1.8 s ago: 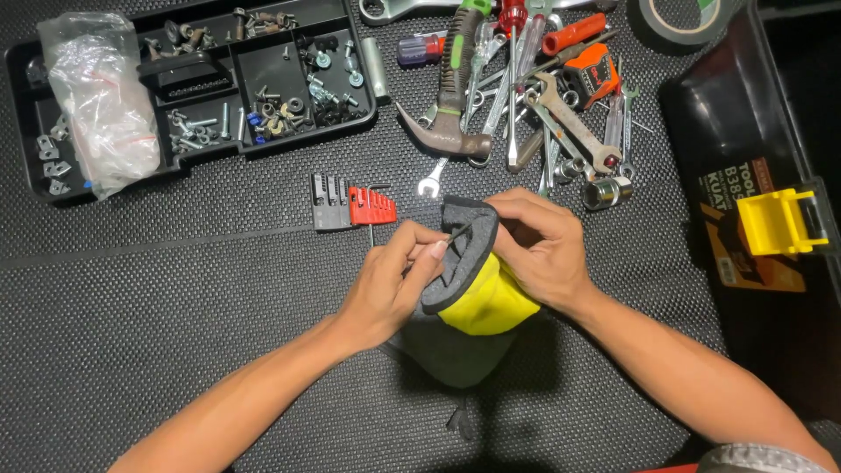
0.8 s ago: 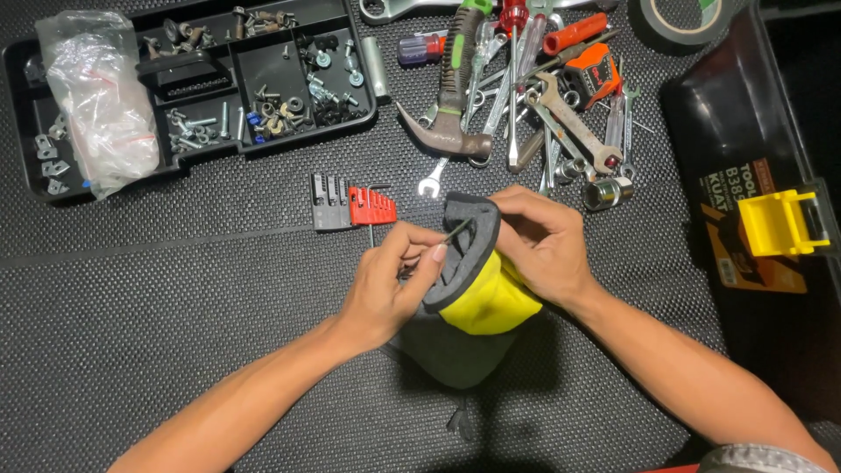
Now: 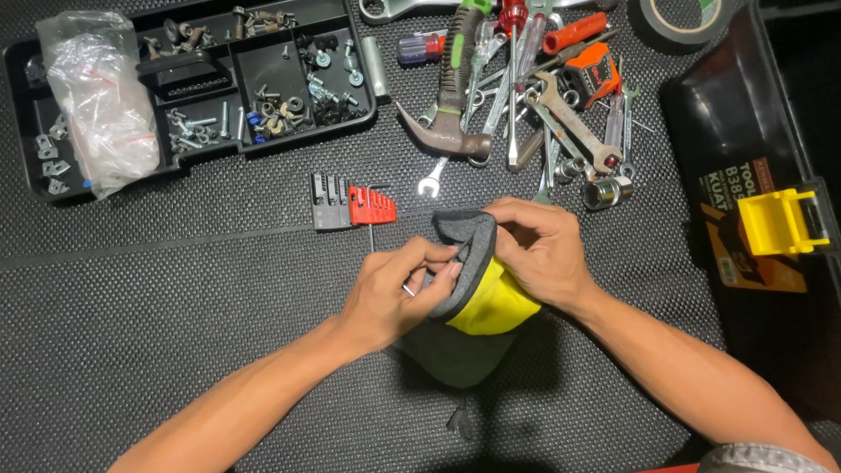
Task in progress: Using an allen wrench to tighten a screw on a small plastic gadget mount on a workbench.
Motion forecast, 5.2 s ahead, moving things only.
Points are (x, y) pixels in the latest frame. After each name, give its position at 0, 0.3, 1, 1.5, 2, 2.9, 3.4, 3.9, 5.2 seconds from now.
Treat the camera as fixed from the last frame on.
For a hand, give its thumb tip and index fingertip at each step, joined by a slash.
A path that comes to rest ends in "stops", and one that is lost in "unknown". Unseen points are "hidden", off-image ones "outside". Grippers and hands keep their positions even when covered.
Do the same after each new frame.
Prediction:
long silver allen wrench: (451, 260) (452, 262) (454, 257) (447, 246) (454, 252) (465, 228) (462, 252) (465, 235) (463, 254)
left hand: (450, 269)/(449, 259) (453, 273)/(460, 260) (450, 271)/(451, 265) (445, 262)/(448, 254) (447, 263)/(458, 254) (446, 249)/(454, 245) (457, 264)/(458, 269) (448, 259)/(454, 254) (456, 262)/(468, 261)
right hand: (476, 224)/(467, 230) (481, 219)/(467, 221) (470, 231)/(468, 231) (485, 207)/(473, 207) (476, 224)/(470, 235) (513, 201)/(505, 201) (490, 213)/(485, 202) (450, 265)/(453, 249) (482, 219)/(482, 221)

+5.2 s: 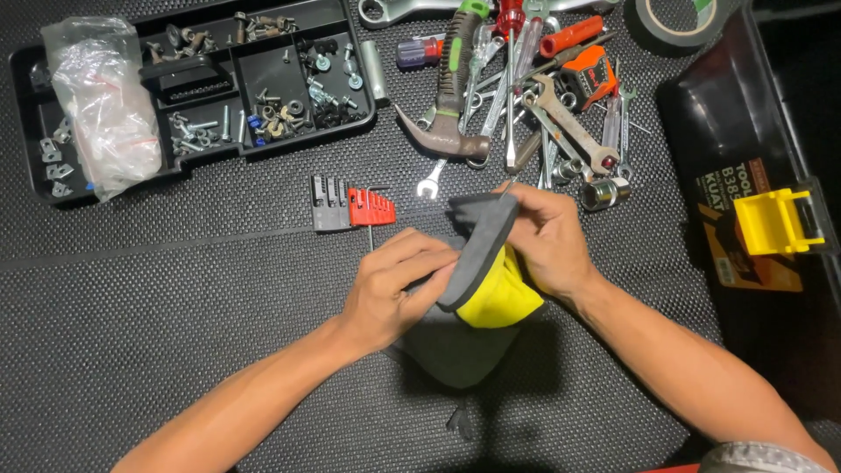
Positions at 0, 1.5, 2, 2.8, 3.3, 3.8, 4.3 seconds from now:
long silver allen wrench: (461, 254) (477, 228) (453, 255) (459, 243) (461, 243) (472, 230) (455, 231)
left hand: (454, 261)/(466, 260) (450, 259)/(454, 257) (450, 258)/(456, 254) (451, 254)/(454, 251) (452, 255)/(463, 252) (447, 250)/(454, 240) (442, 247)/(444, 238)
right hand: (480, 218)/(480, 221) (456, 248)/(466, 242) (485, 220)/(489, 220) (514, 182)/(512, 191) (477, 231)/(480, 222) (456, 249)/(456, 232) (507, 191)/(497, 190)

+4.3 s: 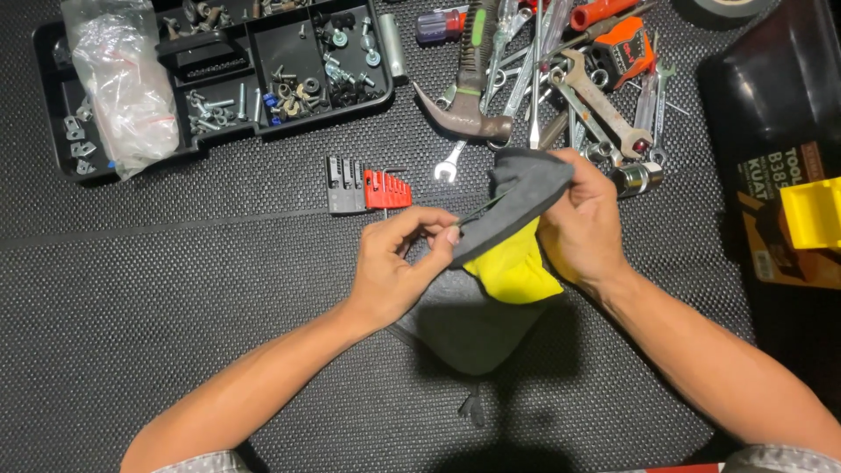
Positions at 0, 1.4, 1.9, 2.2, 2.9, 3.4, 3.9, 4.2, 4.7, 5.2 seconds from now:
gray and yellow cloth: (497, 263) (468, 300) stops
long silver allen wrench: (473, 215) (519, 169) (493, 186) (474, 196) (511, 186) (506, 255) (510, 266) (511, 272) (520, 239) (512, 184)
red and black hex key holder: (367, 188) (375, 184) (396, 172) (411, 181) (421, 192) (422, 193) (422, 197) (422, 201) (427, 198) (429, 204)
left hand: (459, 232)/(461, 223) (387, 209)/(313, 205) (379, 155)/(375, 152) (422, 200)/(393, 152) (427, 212)/(403, 157) (434, 218)/(406, 166) (439, 219)/(405, 173) (440, 224)/(405, 180) (443, 217)/(419, 171) (448, 227)/(430, 185)
right hand: (529, 174)/(519, 173) (501, 198)/(495, 172) (497, 203)/(492, 181) (518, 177)/(516, 158) (556, 146)/(564, 127) (491, 221)/(476, 209) (491, 233)/(473, 212) (492, 243)/(471, 218) (526, 191)/(531, 161) (550, 149)/(564, 135)

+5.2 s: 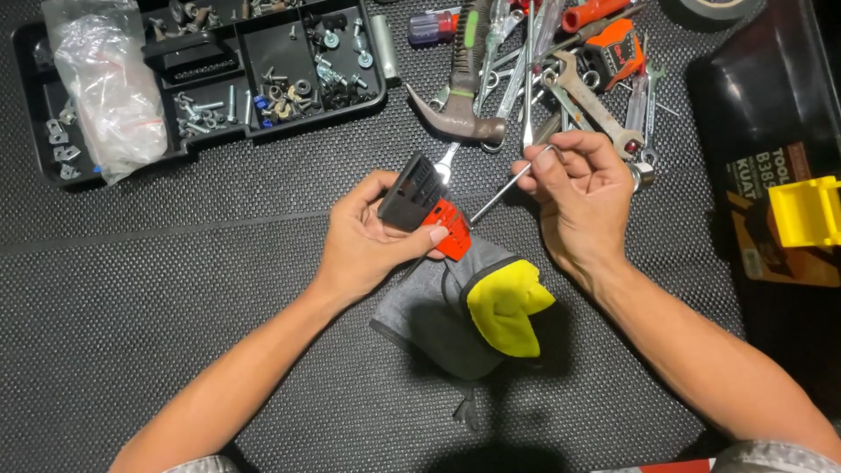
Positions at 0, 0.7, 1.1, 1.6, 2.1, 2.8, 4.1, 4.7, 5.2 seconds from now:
long silver allen wrench: (507, 187) (501, 188) (498, 192) (471, 209) (439, 237) stops
right hand: (544, 151)/(558, 137) (534, 154)/(549, 142) (526, 158)/(549, 142) (490, 197)/(502, 176) (471, 219)/(469, 203) (479, 220)/(465, 208) (479, 224)/(465, 206) stops

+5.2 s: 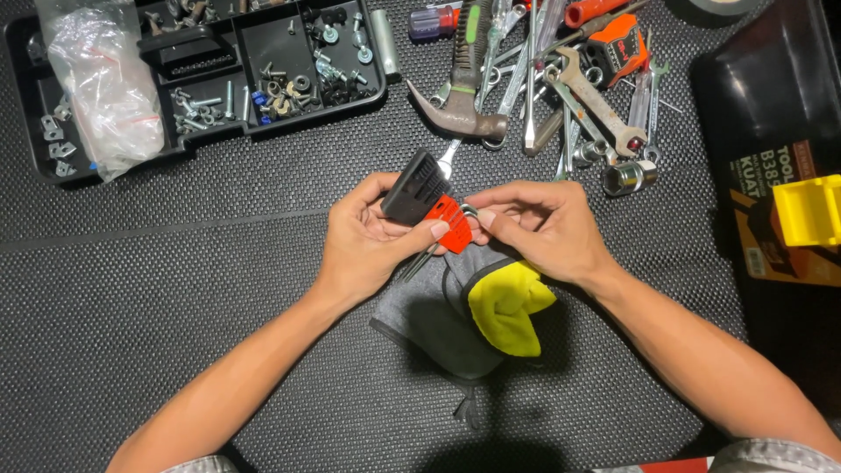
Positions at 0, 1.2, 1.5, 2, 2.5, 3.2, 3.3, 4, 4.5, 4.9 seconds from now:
long silver allen wrench: (439, 242) (360, 226) (363, 224) (396, 195) (383, 206) (364, 222) (364, 222) hidden hidden hidden
red and black hex key holder: (427, 204) (358, 178) (366, 184) (375, 187) (369, 155) (364, 177) stops
left hand: (446, 226)/(427, 186) (360, 173)/(352, 161) (366, 190)/(352, 176) (367, 215)/(379, 207) (407, 221)/(407, 212) (465, 254)/(454, 245) (466, 254)/(454, 248) (463, 252)/(461, 247) (439, 219)/(455, 228) (411, 197)/(451, 210)
right hand: (483, 219)/(469, 199) (486, 202)/(471, 193) (485, 203)/(471, 196) (486, 204)/(472, 197) (472, 215)/(466, 210) (463, 233)/(468, 223) (465, 234)/(470, 226) (479, 217)/(485, 210) (535, 165)/(537, 163) (669, 109)/(678, 63)

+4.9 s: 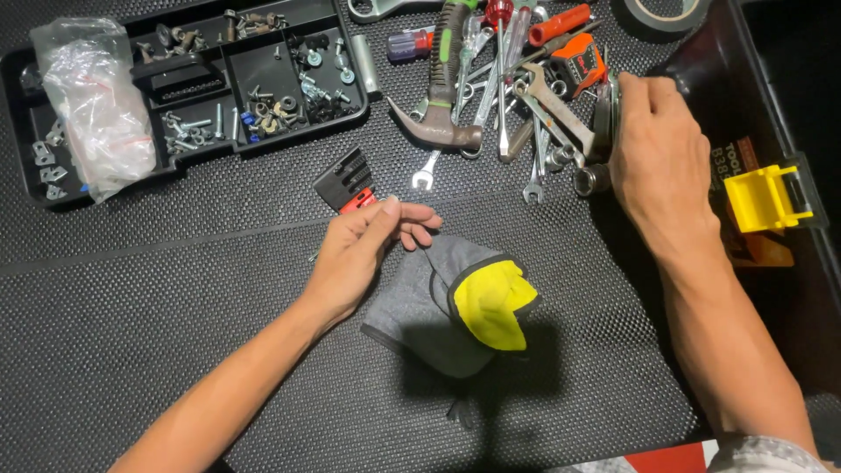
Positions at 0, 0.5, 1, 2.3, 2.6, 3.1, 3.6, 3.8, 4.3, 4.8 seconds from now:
thin silver allen wrench: hidden hidden hidden hidden (633, 69) (452, 207) (428, 232) (426, 232) (434, 236) (422, 238)
left hand: (396, 201)/(434, 213) (407, 208)/(434, 212) (437, 255)/(429, 245) (426, 234)/(431, 221) (416, 222)/(431, 219) (425, 234)/(431, 211) (424, 242)/(427, 217) (428, 241)/(427, 216) (420, 225)/(424, 211) (417, 225)/(417, 196)
right hand: (627, 114)/(631, 73) (650, 131)/(637, 126) (646, 128)/(642, 119) (643, 122)/(666, 131) (642, 108)/(656, 105) (479, 209)/(467, 204) (457, 226)/(451, 222) (453, 234)/(448, 227) (459, 245)/(451, 235) (472, 281)/(460, 280)

